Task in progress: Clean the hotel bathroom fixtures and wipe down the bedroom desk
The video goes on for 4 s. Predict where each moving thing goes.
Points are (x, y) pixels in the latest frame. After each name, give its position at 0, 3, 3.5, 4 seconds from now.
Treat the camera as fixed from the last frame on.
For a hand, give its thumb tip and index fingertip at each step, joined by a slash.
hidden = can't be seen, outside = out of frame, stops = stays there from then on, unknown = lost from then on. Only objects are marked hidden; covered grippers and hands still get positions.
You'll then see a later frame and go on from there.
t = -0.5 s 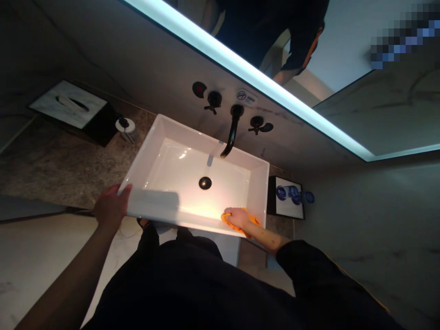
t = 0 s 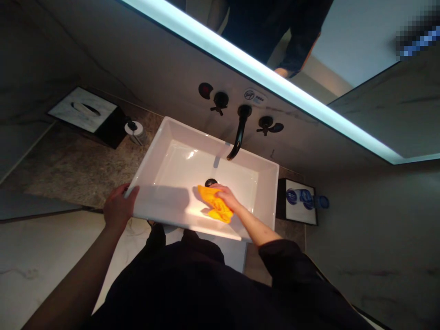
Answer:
orange cleaning cloth: (215, 204) hidden (105, 184) (134, 216)
white soap dispenser with black pump: (135, 132) (125, 132) (136, 132) (141, 136)
left hand: (136, 187)/(131, 186) (137, 144)/(127, 130) (142, 145)/(129, 123) (140, 181)/(139, 165)

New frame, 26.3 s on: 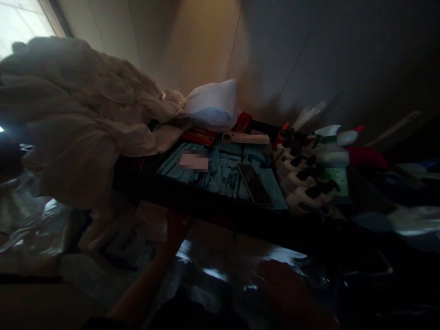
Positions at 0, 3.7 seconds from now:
left hand: (191, 216)/(183, 208) (202, 217)/(198, 220)

